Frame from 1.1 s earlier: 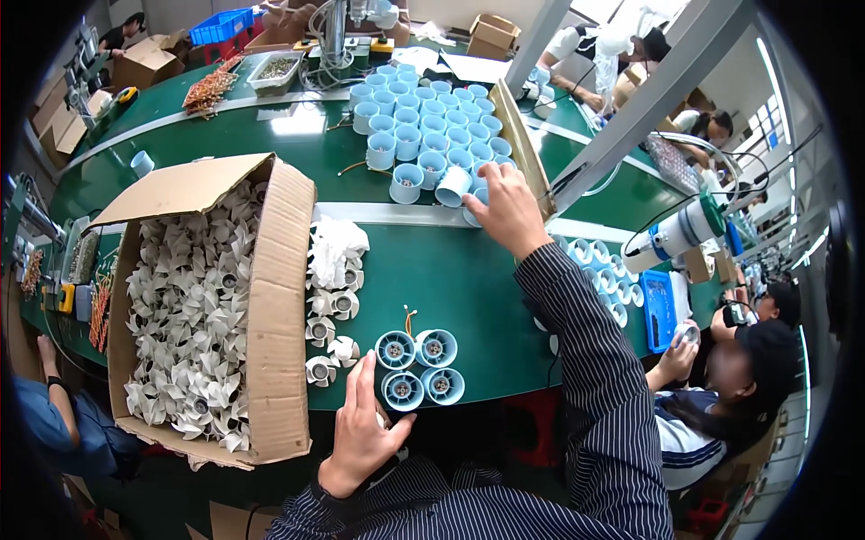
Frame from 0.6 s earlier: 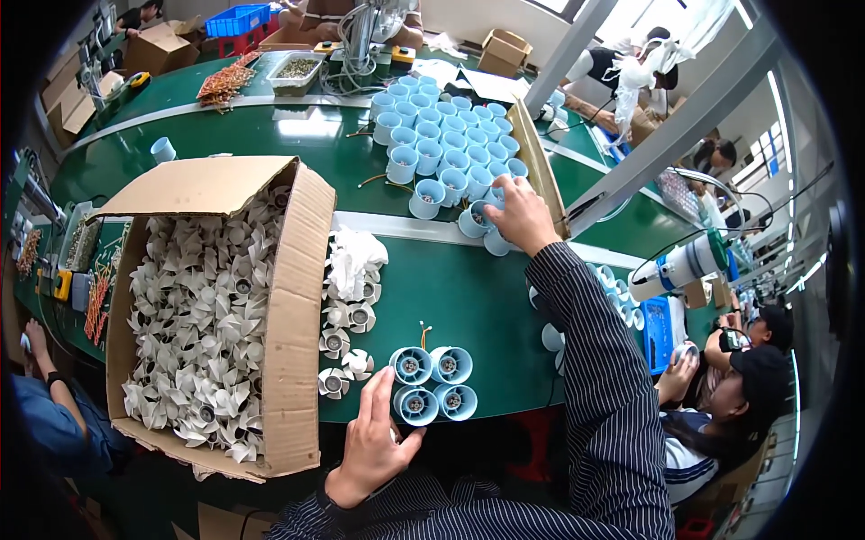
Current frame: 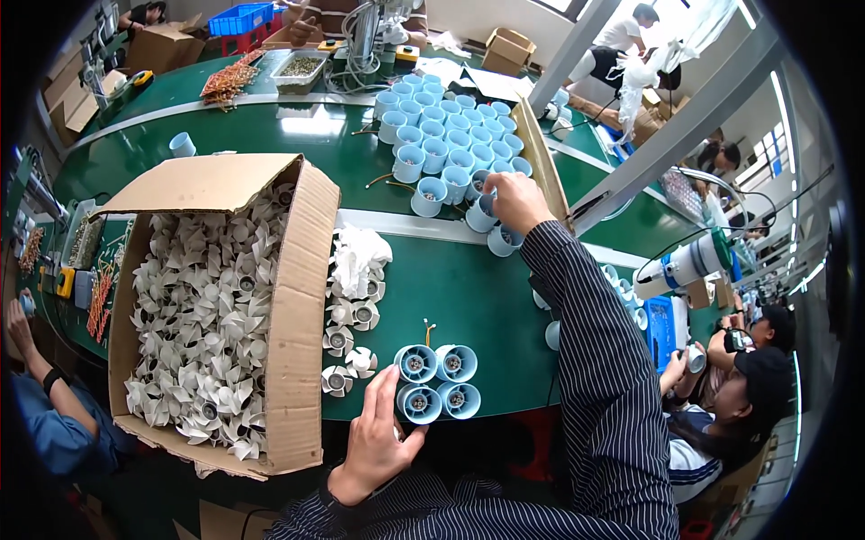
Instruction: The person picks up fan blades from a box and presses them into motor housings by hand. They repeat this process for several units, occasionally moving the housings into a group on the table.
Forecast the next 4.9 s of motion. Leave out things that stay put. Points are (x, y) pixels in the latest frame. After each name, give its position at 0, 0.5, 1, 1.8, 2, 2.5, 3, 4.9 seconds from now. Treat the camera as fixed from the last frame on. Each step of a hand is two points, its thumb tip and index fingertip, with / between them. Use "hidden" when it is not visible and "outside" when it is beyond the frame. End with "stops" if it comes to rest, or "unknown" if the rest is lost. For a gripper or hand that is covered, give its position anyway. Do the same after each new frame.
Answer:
bunch of light blue motor housings: (496, 216) (492, 258) (499, 314) (504, 368) (499, 371) (509, 375) stops
bunch of light blue motor housings: (465, 173) (465, 173) (465, 173) (465, 173) (465, 173) (465, 173) (509, 206) (435, 305)
white plastic fan blade: (399, 433) (395, 431) (391, 430) (380, 429) (387, 432) stops
left hand: (425, 428)/(394, 366) (418, 424)/(393, 365) (412, 424)/(390, 363) (403, 425)/(383, 364) (406, 426)/(384, 365) (415, 428)/(387, 367) stops
right hand: (495, 198)/(489, 187) (497, 249)/(491, 245) (509, 316)/(501, 304) (493, 358)/(501, 327) (479, 361)/(484, 331) (501, 332)/(506, 305) (516, 201)/(511, 184) (436, 289)/(442, 279)

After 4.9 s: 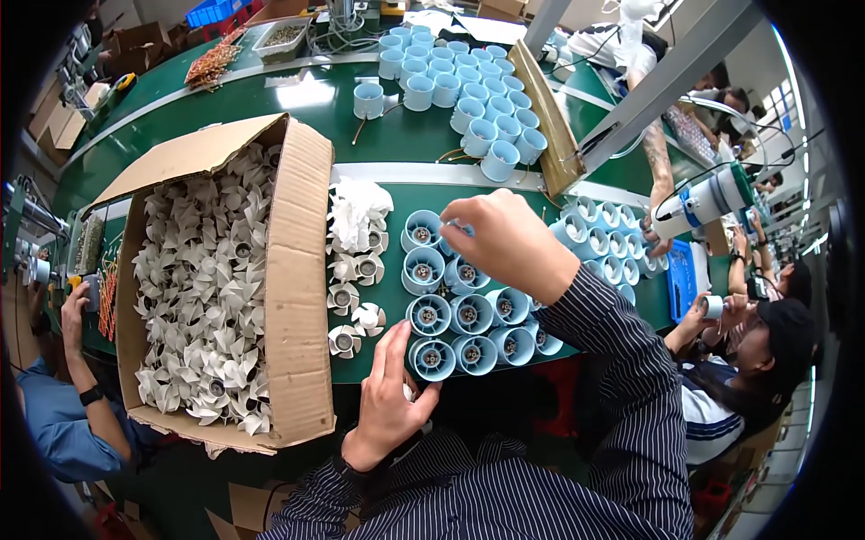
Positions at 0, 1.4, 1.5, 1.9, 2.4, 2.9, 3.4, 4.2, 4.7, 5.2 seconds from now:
bunch of light blue motor housings: (503, 146) (512, 208) (510, 236) (518, 250) stops
bunch of light blue motor housings: hidden (516, 125) (516, 125) (516, 125) (516, 125) (516, 134) (506, 157) (424, 178) (488, 166) (500, 195)
right hand: (442, 234)/(448, 223) (521, 207)/(509, 197) (521, 237)/(509, 225) (522, 259)/(509, 245) (479, 242)/(483, 209) (517, 155)/(504, 135) (514, 156)/(500, 149) (423, 170)/(424, 172) (490, 157)/(500, 162) (506, 195)/(508, 200)

